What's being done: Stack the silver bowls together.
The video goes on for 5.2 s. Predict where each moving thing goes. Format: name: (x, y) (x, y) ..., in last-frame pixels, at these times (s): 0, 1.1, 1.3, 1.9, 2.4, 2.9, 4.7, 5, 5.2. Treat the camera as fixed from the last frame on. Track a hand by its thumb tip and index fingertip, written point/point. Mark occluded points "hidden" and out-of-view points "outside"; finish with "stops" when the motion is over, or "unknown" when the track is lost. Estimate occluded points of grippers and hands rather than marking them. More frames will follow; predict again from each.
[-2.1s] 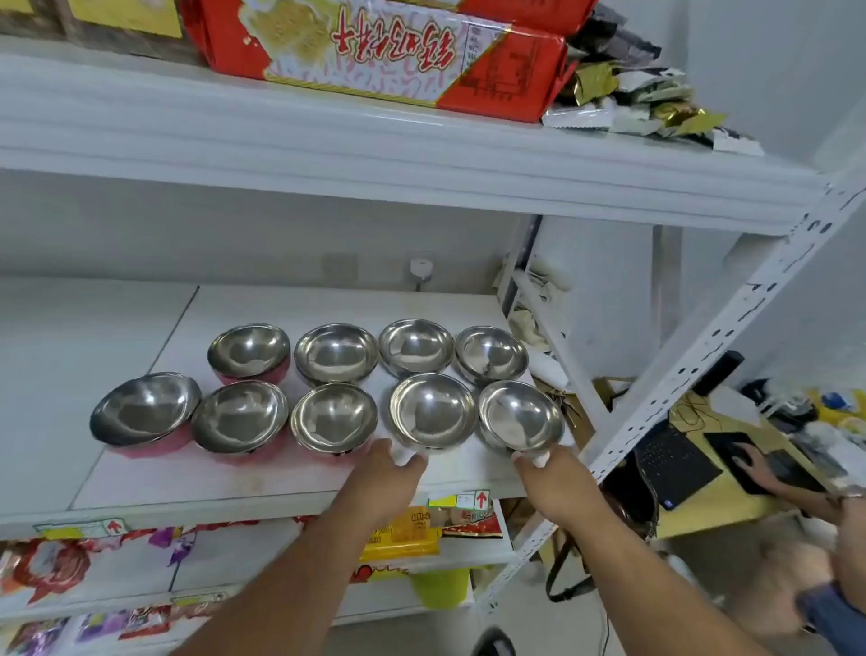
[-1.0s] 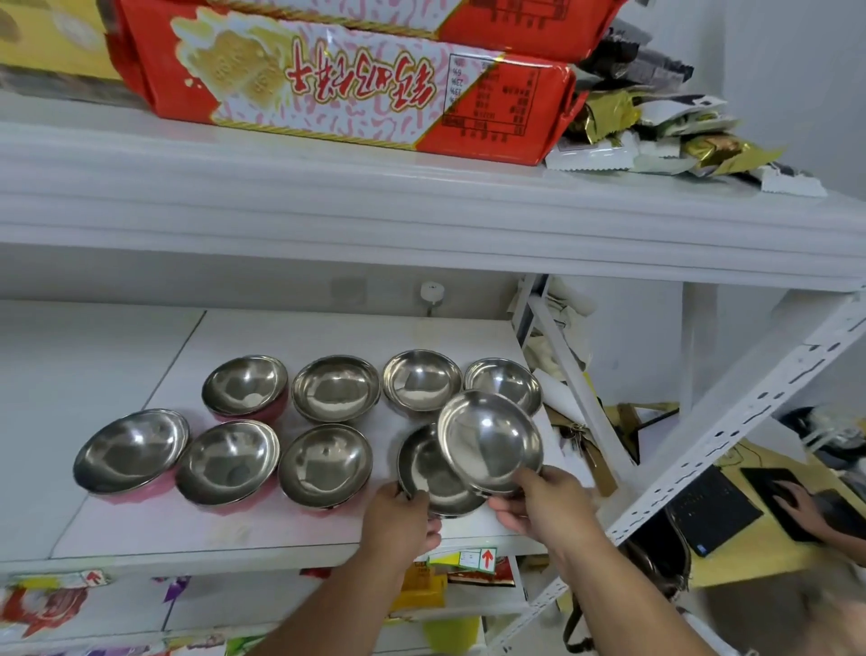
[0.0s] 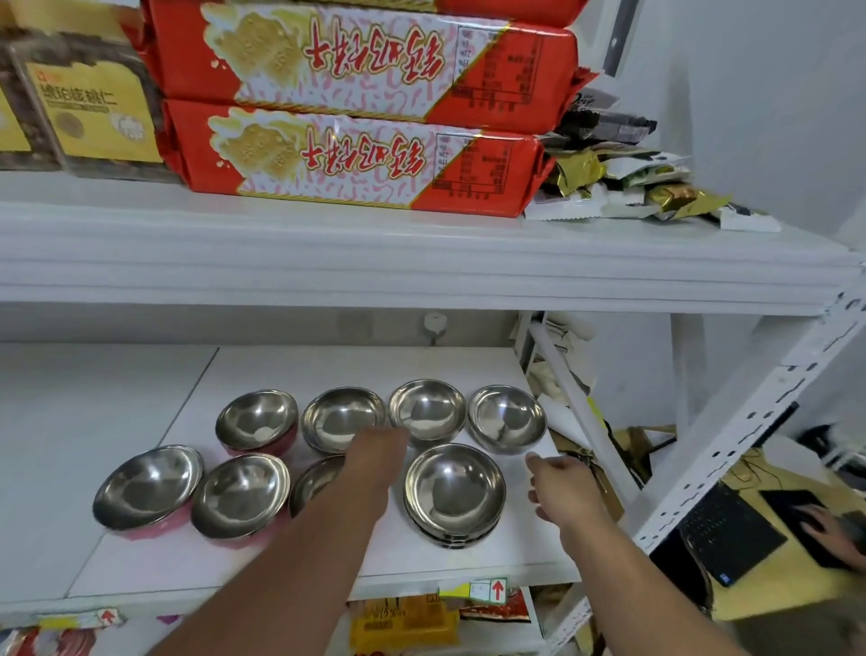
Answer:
silver steel bowl: (428, 410) (429, 409) (434, 391) (430, 441) (449, 490) stops
silver steel bowl: (506, 417) (512, 418) (521, 411) (551, 402) (493, 435) (457, 465) (452, 476) stops
silver steel bowl: (342, 418) (342, 418) (342, 418) (342, 418) (342, 418) (342, 418) (345, 408) (351, 384) (383, 381)
left hand: (407, 433)/(404, 436) (415, 428)/(415, 432) (415, 418)/(419, 418) (385, 457)/(395, 462) (421, 492)/(422, 515) (393, 522)/(397, 515) (303, 411)/(302, 418) (300, 370)/(311, 389) (326, 374)/(335, 379)
right hand: (529, 456)/(528, 474) (527, 457)/(518, 454) (539, 444)/(527, 446) (582, 447)/(567, 448) (536, 477)/(522, 479) (496, 496)/(491, 507) (370, 384)/(362, 397) (396, 358)/(389, 377) (429, 364)/(423, 375)

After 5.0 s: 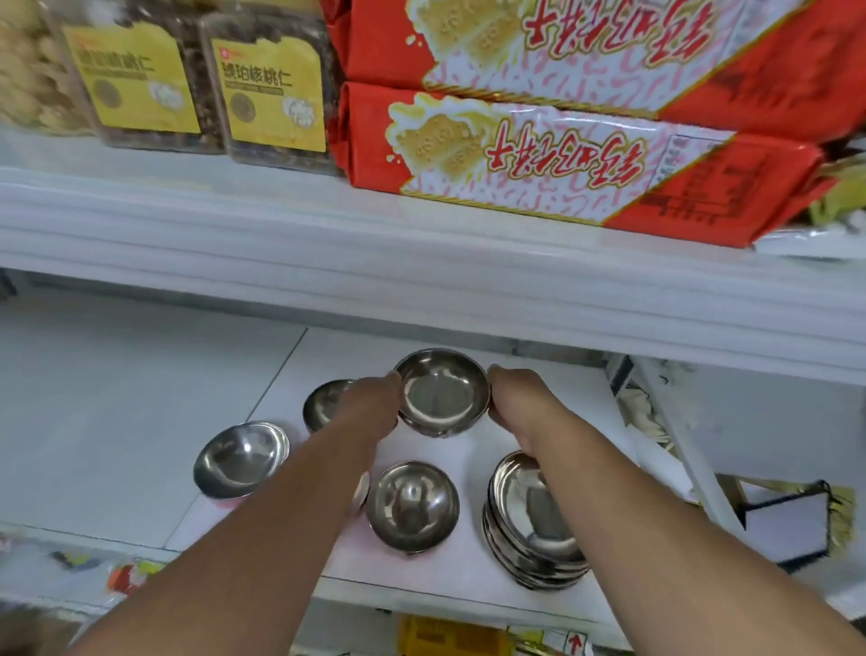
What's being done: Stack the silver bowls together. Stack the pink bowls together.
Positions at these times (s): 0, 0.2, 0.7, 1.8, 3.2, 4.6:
silver steel bowl: (441, 391) (479, 396) (554, 459) (557, 497) stops
pink bowl with steel interior: (241, 460) (241, 460) (241, 460) (241, 460) (246, 461) (308, 490)
pink bowl with steel interior: (360, 492) (360, 492) (360, 492) (360, 492) (317, 486) (280, 516)
left hand: (397, 372)/(402, 391) (426, 383)/(435, 389) (497, 450)/(508, 459) (398, 550)/(419, 547) (203, 485)/(213, 482) (228, 548)/(241, 509)
right hand: (495, 373)/(488, 394) (539, 389)/(531, 400) (641, 471)/(633, 483) (443, 587)/(429, 571) (312, 524)/(312, 515) (307, 501)/(299, 519)

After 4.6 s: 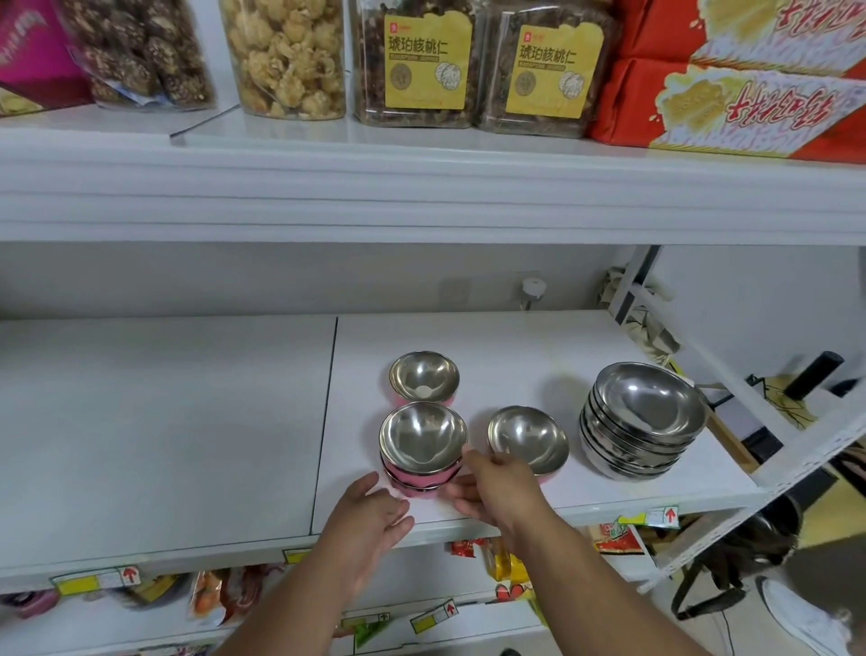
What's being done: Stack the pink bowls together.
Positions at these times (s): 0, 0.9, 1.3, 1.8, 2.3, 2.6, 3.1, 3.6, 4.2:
pink bowl with steel interior: (422, 440) (422, 440) (422, 440) (422, 440) (422, 440) (422, 440) (422, 440) (422, 440) (410, 458)
pink bowl with steel interior: (528, 441) (512, 426) (505, 411) (514, 365) (506, 345) (465, 367) (416, 414) (416, 414) (409, 407)
pink bowl with steel interior: (424, 377) (425, 377) (417, 370) (396, 365) (426, 410) (421, 429) (418, 445) (418, 445) (412, 433)
left hand: (402, 506)/(383, 478) (407, 384)/(402, 405) (399, 384)/(400, 391) (361, 374)/(369, 377) (389, 414)/(388, 406) (386, 421)/(386, 420) (362, 435)/(376, 431) (374, 444)/(385, 434) (369, 435)/(388, 430)
right hand: (467, 447)/(460, 465) (519, 453)/(504, 456) (514, 429)/(502, 435) (537, 385)/(525, 392) (537, 368)/(518, 379) (502, 382)/(484, 395) (465, 405)/(463, 433) (480, 443)/(468, 454) (453, 440)/(429, 453)

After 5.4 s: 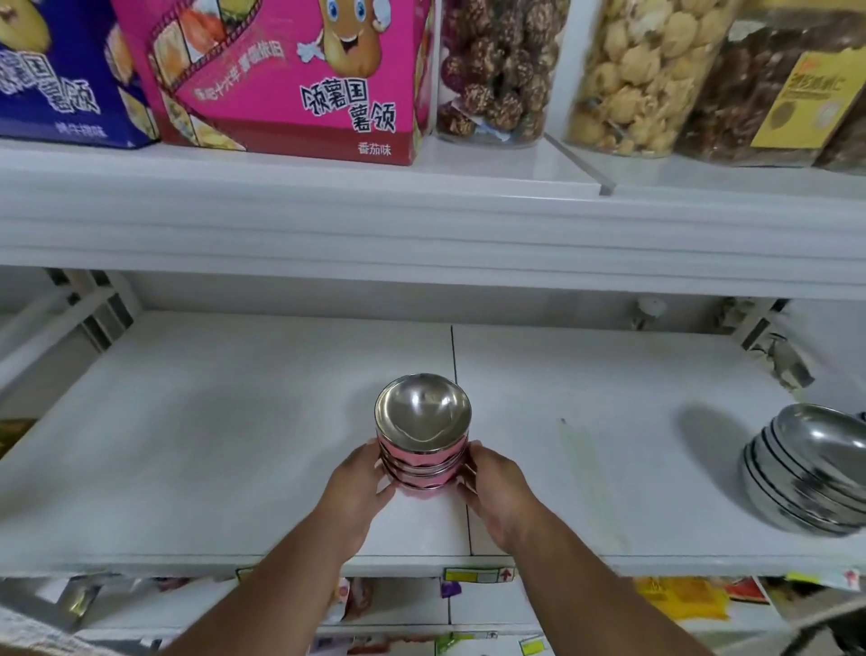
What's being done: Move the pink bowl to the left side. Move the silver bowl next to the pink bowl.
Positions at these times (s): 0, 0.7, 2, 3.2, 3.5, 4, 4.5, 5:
pink bowl with steel interior: (422, 465) (419, 443) (414, 380) stops
pink bowl with steel interior: (422, 484) (419, 461) (414, 398) stops
pink bowl with steel interior: (422, 415) (420, 392) (412, 342) stops
pink bowl with steel interior: (422, 446) (419, 423) (413, 365) stops
left hand: (389, 446)/(404, 439) (389, 454)/(399, 429) (438, 465)/(424, 431) outside/(706, 605) outside/(796, 634) outside/(817, 548) (827, 489)/(771, 484) (827, 465)/(794, 467)
right hand: (471, 453)/(445, 460) (462, 454)/(439, 462) (467, 463)/(478, 428) outside/(794, 600) outside outside outside outside/(849, 472)

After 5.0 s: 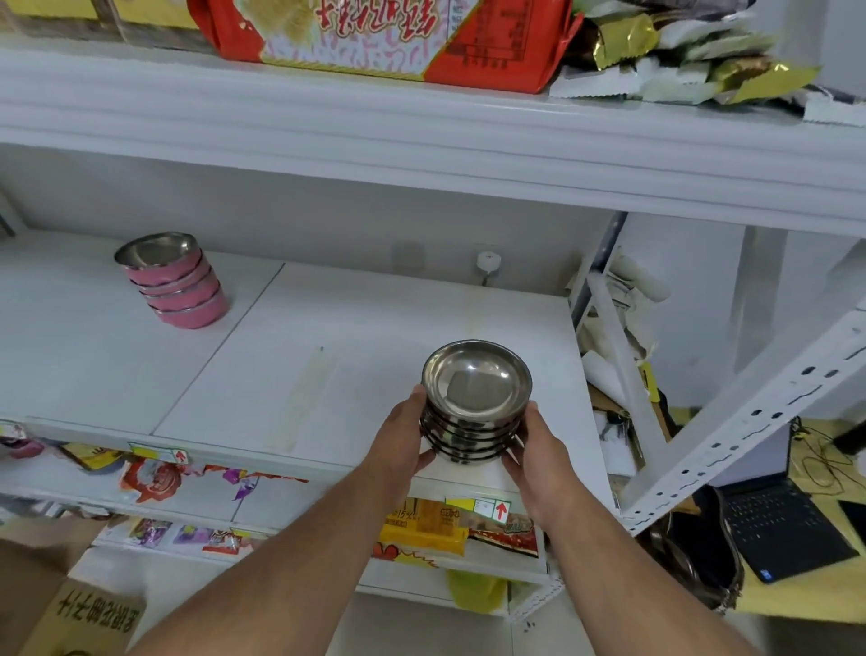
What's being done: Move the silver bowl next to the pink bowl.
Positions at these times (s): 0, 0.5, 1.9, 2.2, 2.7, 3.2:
silver steel bowl: (471, 441) (366, 419) (220, 392) (217, 391) (213, 389) (234, 352)
silver steel bowl: (472, 430) (366, 408) (216, 380) (211, 380) (207, 378) (230, 341)
silver steel bowl: (474, 418) (365, 395) (209, 369) (206, 368) (199, 366) (224, 330)
silver steel bowl: (475, 404) (364, 381) (204, 354) (199, 354) (192, 352) (218, 317)
silver steel bowl: (476, 381) (363, 355) (200, 332) (196, 332) (189, 329) (215, 296)
left hand: (421, 383)/(435, 392) (295, 365)/(323, 369) (139, 337)/(177, 346) (131, 345)/(169, 351) (137, 398)/(167, 366) (176, 361)/(195, 334)
right hand: (524, 403)/(504, 408) (416, 375)/(402, 382) (238, 348)/(239, 360) (227, 362)/(234, 365) (198, 391)/(199, 380) (229, 349)/(225, 355)

